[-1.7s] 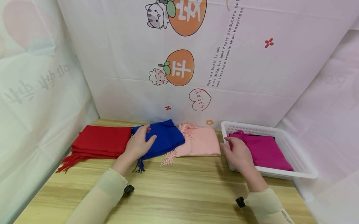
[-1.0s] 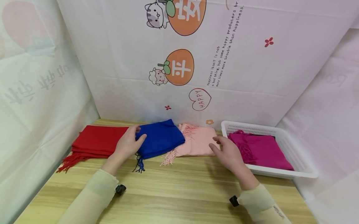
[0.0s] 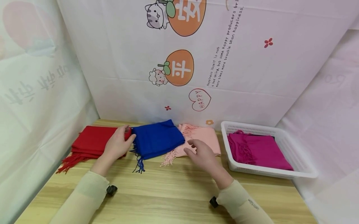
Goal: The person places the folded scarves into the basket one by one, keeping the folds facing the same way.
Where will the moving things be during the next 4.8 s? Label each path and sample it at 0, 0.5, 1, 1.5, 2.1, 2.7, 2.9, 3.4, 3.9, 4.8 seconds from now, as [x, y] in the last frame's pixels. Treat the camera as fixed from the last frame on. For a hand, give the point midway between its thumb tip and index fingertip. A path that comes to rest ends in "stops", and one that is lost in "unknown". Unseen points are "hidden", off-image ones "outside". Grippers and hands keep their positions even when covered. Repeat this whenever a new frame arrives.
left hand: [135, 130] [131, 130] [127, 130] [123, 131] [114, 132] [103, 132] [99, 133] [93, 134] [87, 136] [86, 141]
right hand: [190, 146] [177, 149] [167, 149] [157, 152] [148, 153] [138, 156] [137, 156] [133, 156] [130, 152] [125, 148]

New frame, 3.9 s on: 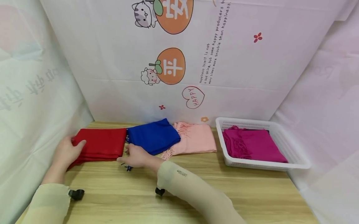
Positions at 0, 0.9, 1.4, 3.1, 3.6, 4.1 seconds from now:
red folded scarf: [98, 144] [99, 144] [98, 145] [96, 153] stops
left hand: [81, 138] [81, 144] [78, 146] unknown
right hand: [125, 153] [120, 149] [121, 149] [120, 161] [122, 153] [123, 147]

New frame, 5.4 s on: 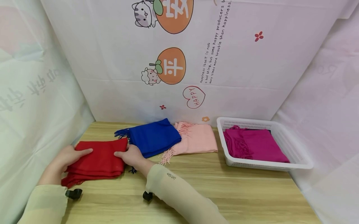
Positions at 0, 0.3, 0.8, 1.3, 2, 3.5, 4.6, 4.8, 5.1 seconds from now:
red folded scarf: [97, 159] [98, 159] [98, 160] [101, 160] [103, 159] [122, 157] [139, 155] [142, 155] [147, 154]
left hand: [88, 149] [92, 150] [93, 150] [94, 151] [97, 149] [114, 148] [129, 147] [132, 146] [134, 145]
right hand: [121, 152] [122, 153] [123, 153] [124, 152] [127, 150] [143, 146] [159, 143] [162, 143] [166, 143]

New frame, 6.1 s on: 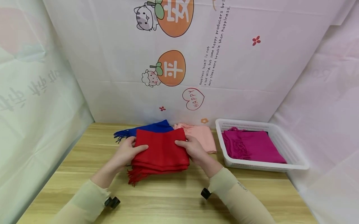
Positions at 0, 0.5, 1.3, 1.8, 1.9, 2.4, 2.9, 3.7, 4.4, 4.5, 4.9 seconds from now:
red folded scarf: [160, 151] [167, 148] [180, 146] [187, 145] [189, 144] [196, 143] [204, 142] [213, 142] [220, 141] [221, 141] [225, 140]
left hand: [145, 141] [154, 138] [166, 136] [173, 134] [175, 134] [182, 133] [190, 133] [198, 133] [205, 133] [206, 133] [210, 132]
right hand: [179, 139] [185, 138] [198, 135] [205, 134] [207, 134] [214, 133] [221, 131] [229, 132] [236, 131] [237, 132] [241, 131]

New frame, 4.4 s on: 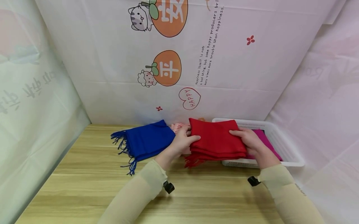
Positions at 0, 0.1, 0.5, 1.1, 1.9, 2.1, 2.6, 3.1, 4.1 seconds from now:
red folded scarf: [217, 140] [217, 140] [222, 139] [228, 138] [235, 137] [237, 137] [240, 138] [244, 140] [251, 139]
left hand: [202, 132] [203, 132] [207, 131] [214, 131] [220, 130] [221, 130] [224, 131] [228, 131] [235, 132]
right hand: [232, 130] [233, 130] [237, 129] [244, 128] [251, 128] [252, 128] [255, 129] [259, 130] [266, 130]

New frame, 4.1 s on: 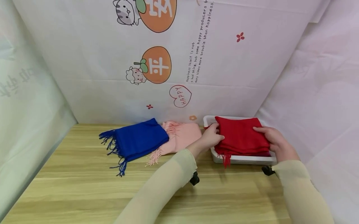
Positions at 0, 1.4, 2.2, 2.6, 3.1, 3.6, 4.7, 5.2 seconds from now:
left hand: [226, 129] [229, 130] [231, 135] [232, 148] [232, 153] [231, 154] [229, 146] [222, 145]
right hand: [256, 127] [256, 128] [258, 130] [259, 131] [259, 133] [259, 133] [257, 130] [247, 129]

